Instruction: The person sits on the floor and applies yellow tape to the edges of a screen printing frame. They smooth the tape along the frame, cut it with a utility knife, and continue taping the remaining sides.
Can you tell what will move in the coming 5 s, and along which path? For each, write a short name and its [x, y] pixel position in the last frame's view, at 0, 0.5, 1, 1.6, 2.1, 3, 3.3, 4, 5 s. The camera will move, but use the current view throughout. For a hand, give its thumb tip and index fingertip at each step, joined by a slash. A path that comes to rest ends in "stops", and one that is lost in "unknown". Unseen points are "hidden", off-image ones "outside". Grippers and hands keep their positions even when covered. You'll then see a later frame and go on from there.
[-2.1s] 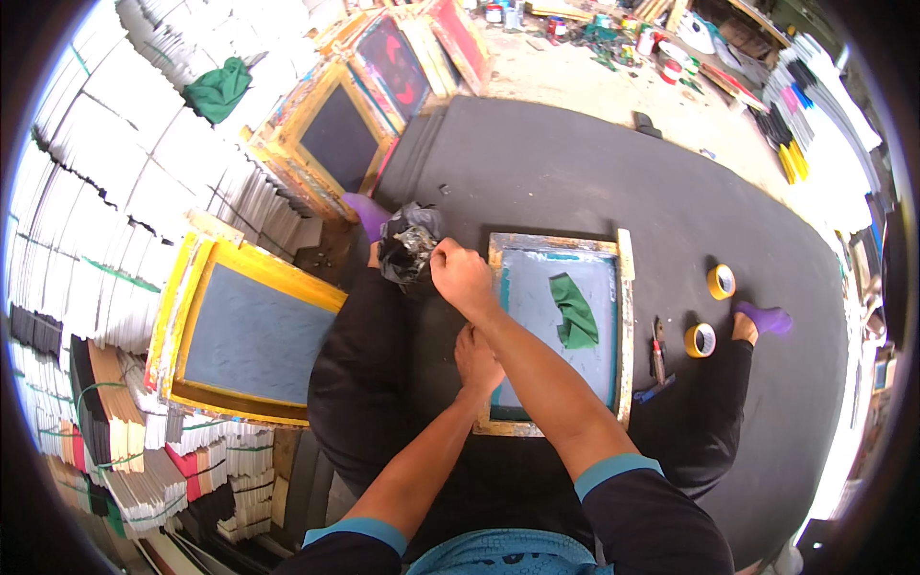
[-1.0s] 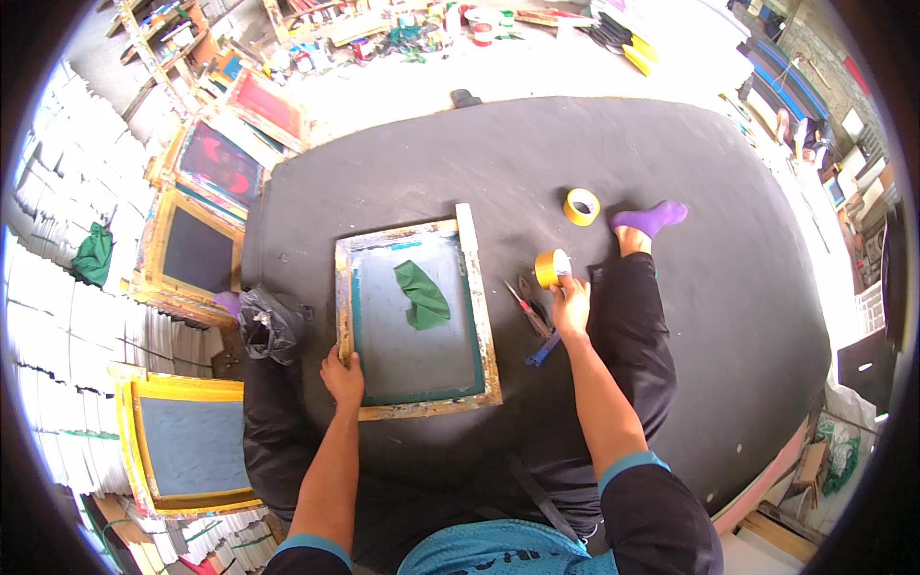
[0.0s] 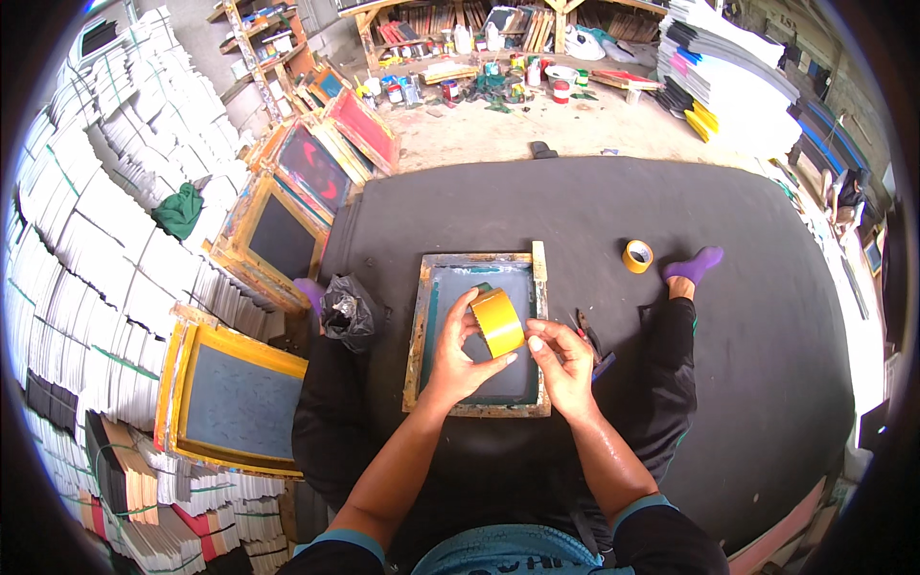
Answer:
yellow tape roll: [497, 322] [493, 323] [479, 343] [482, 346] [480, 344] [484, 346] [472, 337] [465, 339] [462, 341]
left hand: [514, 356]/[474, 289] [502, 357]/[461, 288] [454, 329]/[471, 310] [455, 329]/[474, 312] [451, 323]/[471, 311] [456, 322]/[473, 312] [448, 320]/[455, 308] [467, 334]/[452, 313] [462, 335]/[449, 316]
right hand: [530, 343]/[531, 323] [504, 350]/[527, 313] [497, 353]/[491, 350] [504, 361]/[497, 358] [493, 360]/[489, 351] [494, 361]/[494, 355] [503, 342]/[501, 335] [495, 356]/[492, 358] [498, 360]/[498, 358]

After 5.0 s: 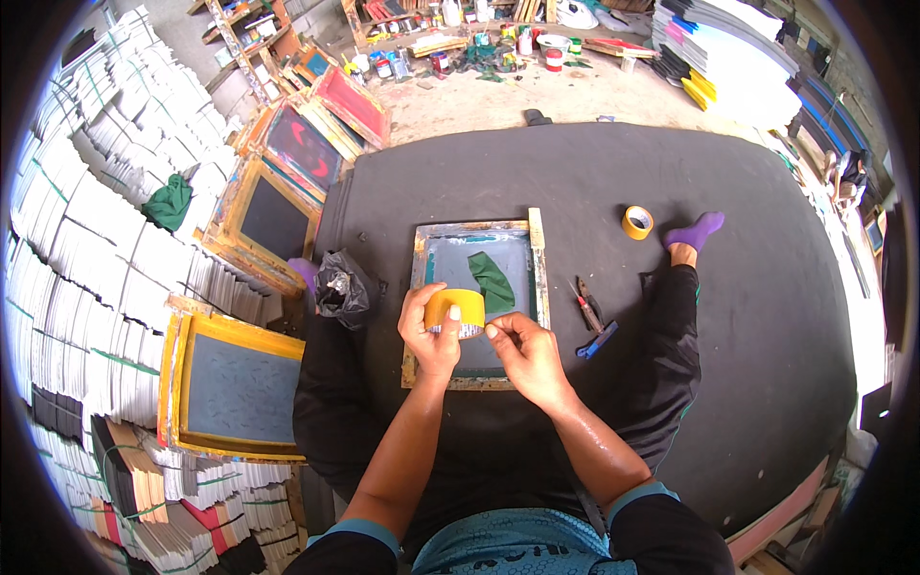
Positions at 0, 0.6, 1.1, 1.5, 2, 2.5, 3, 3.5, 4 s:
yellow tape roll: [454, 312] [455, 314] [454, 315] [453, 316] [446, 313] [484, 332] [480, 327] [493, 331] [497, 342]
left hand: [455, 307]/[442, 287] [456, 308]/[445, 290] [451, 308]/[439, 289] [438, 310]/[435, 292] [407, 305]/[425, 290] [494, 337]/[482, 311] [486, 326]/[478, 314] [466, 324]/[468, 324] [452, 334]/[452, 338]
right hand: [495, 331]/[495, 329] [500, 331]/[500, 329] [494, 320]/[497, 322] [492, 319]/[496, 324] [512, 316]/[506, 324] [502, 316]/[509, 316] [487, 315]/[492, 317] [488, 349]/[508, 319] [499, 353]/[497, 331]

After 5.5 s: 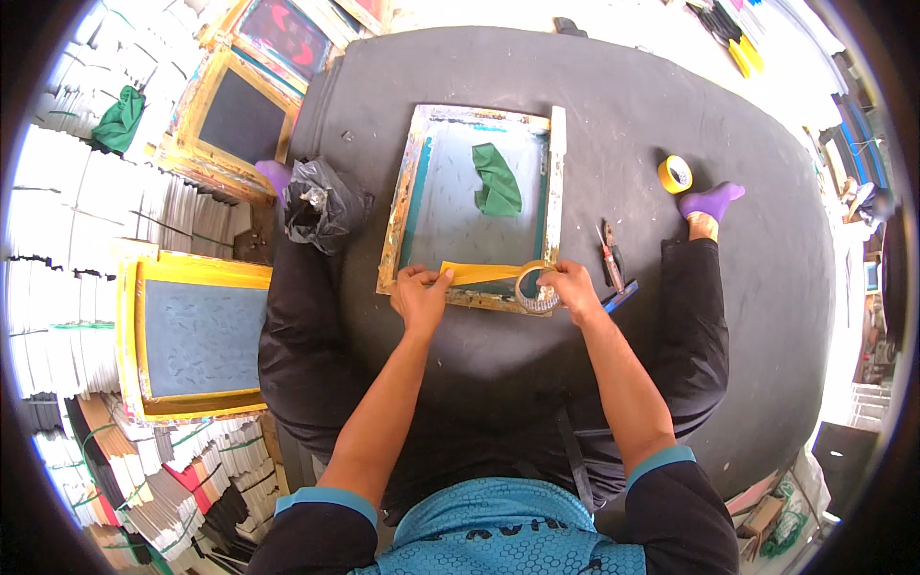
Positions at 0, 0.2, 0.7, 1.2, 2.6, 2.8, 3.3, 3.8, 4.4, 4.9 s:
yellow tape roll: [538, 287] [507, 312] [530, 308] [563, 259] [599, 294] [605, 297] [595, 292] stops
paint-stained wooden screen printing frame: [477, 206] [479, 202] [492, 194] stops
left hand: [449, 275]/[439, 280] [428, 273]/[415, 279] [438, 279]/[427, 279] [440, 262]/[437, 259] [427, 290]/[420, 292] [428, 289]/[422, 291] [417, 279]/[411, 279] [410, 282]/[401, 278] [411, 278]/[404, 275] [413, 278]/[409, 272]
right hand: [542, 278]/[546, 276] [517, 307]/[530, 303] [539, 304]/[552, 288] [559, 271]/[564, 249] [582, 307]/[592, 285] [589, 314]/[597, 285] [565, 311]/[575, 265] [578, 278]/[587, 281] [573, 275]/[583, 279] [571, 285]/[574, 279]

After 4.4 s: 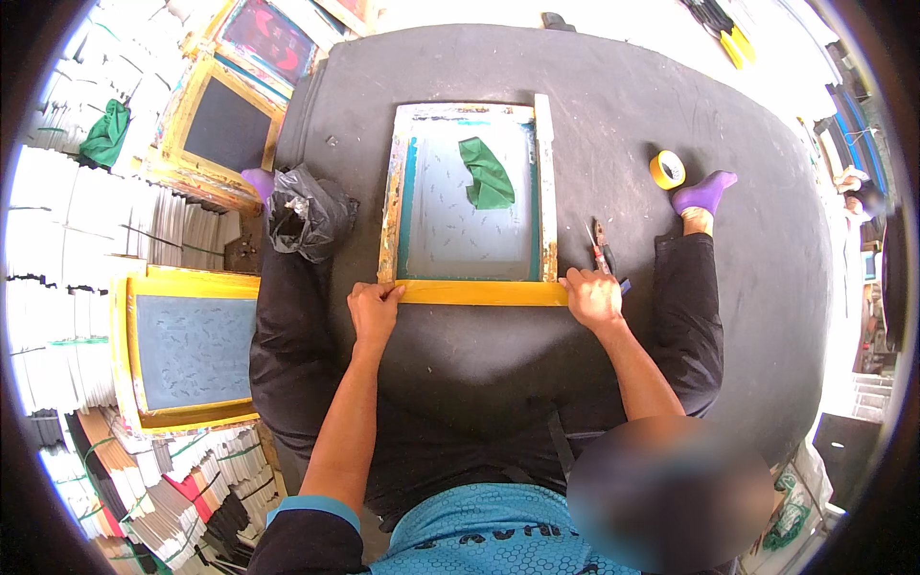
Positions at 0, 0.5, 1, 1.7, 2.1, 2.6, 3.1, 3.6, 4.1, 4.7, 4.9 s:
yellow tape roll: [584, 293] [588, 292] [592, 290] [581, 292] [581, 292] [581, 292] [581, 292] [581, 292] [574, 290] [607, 243] [618, 201]
blue utility knife: [624, 286] [624, 286] [624, 286] [609, 313] [642, 287] [554, 307] [553, 302] [550, 314] [581, 285] [620, 237] [617, 211]
left hand: [400, 288]/[393, 284] [402, 288]/[397, 282] [400, 285]/[395, 281] [398, 289]/[391, 286] [400, 281]/[392, 279] [401, 281]/[393, 279] [401, 281]/[394, 280] [401, 282]/[395, 279] [399, 278]/[389, 275] [393, 273]/[385, 275] [390, 271]/[384, 273]
right hand: [565, 280]/[576, 285] [563, 290]/[566, 284] [524, 310]/[547, 271] [601, 298]/[616, 301] [632, 286]/[639, 279] [549, 312]/[560, 285] [550, 314]/[557, 283] [543, 335]/[557, 297] [571, 300]/[584, 273] [612, 246]/[622, 245] [613, 219]/[620, 215]

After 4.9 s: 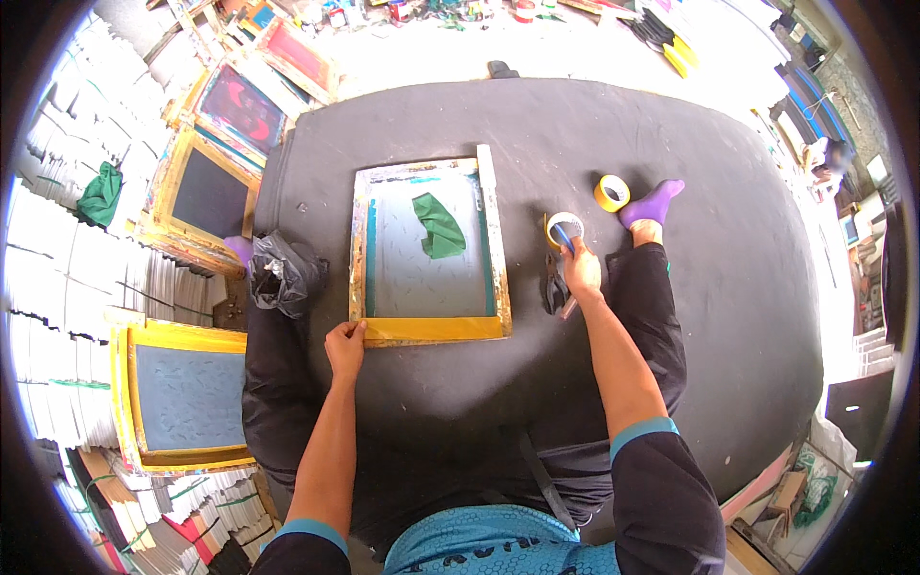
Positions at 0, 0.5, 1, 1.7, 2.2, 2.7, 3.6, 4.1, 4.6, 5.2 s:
blue utility knife: [565, 240] [560, 265] stops
strip of yellow tape: [433, 329] [431, 324] [428, 319] [435, 310] [437, 309] [433, 308] [428, 307] [433, 337] [433, 324] [432, 321]
left hand: [362, 322]/[357, 325] [363, 318]/[356, 315] [364, 319]/[357, 314] [365, 314]/[360, 310] [371, 314]/[363, 309] [367, 315]/[357, 296] [363, 316]/[364, 311] [365, 346]/[369, 341] [366, 333]/[370, 332] [364, 334]/[367, 333]
right hand: [563, 249]/[571, 243] [498, 308]/[502, 292] [493, 326]/[497, 320] [511, 299]/[513, 297] [509, 297]/[513, 296] [508, 299]/[512, 297] [502, 301]/[504, 297] [506, 333]/[503, 327] [502, 321]/[499, 318] [497, 313]/[498, 311]

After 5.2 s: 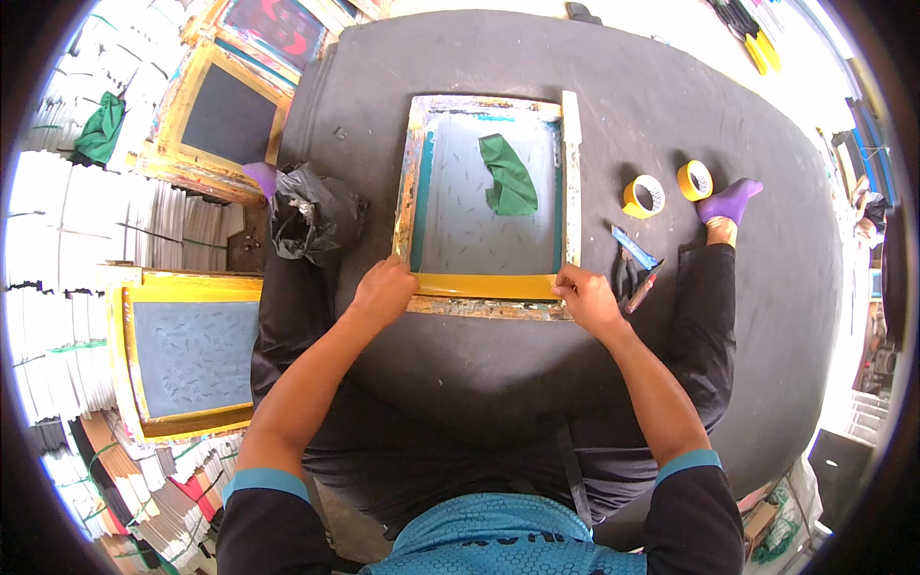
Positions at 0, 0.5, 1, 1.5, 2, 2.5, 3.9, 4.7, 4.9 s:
left hand: [402, 289]/[405, 288] [411, 291]/[410, 292] [412, 293]/[410, 292] [417, 294]/[412, 292] [419, 293]/[414, 290] [418, 292]/[415, 290] [417, 288]/[413, 288] [463, 326]/[462, 294] [456, 324]/[453, 293]
right hand: [559, 289]/[560, 286] [561, 297]/[557, 295] [559, 298]/[558, 296] [563, 299]/[563, 297] [561, 296]/[561, 298] [557, 295]/[559, 299] [554, 294]/[554, 297] [517, 323]/[524, 298] [525, 328]/[529, 298]

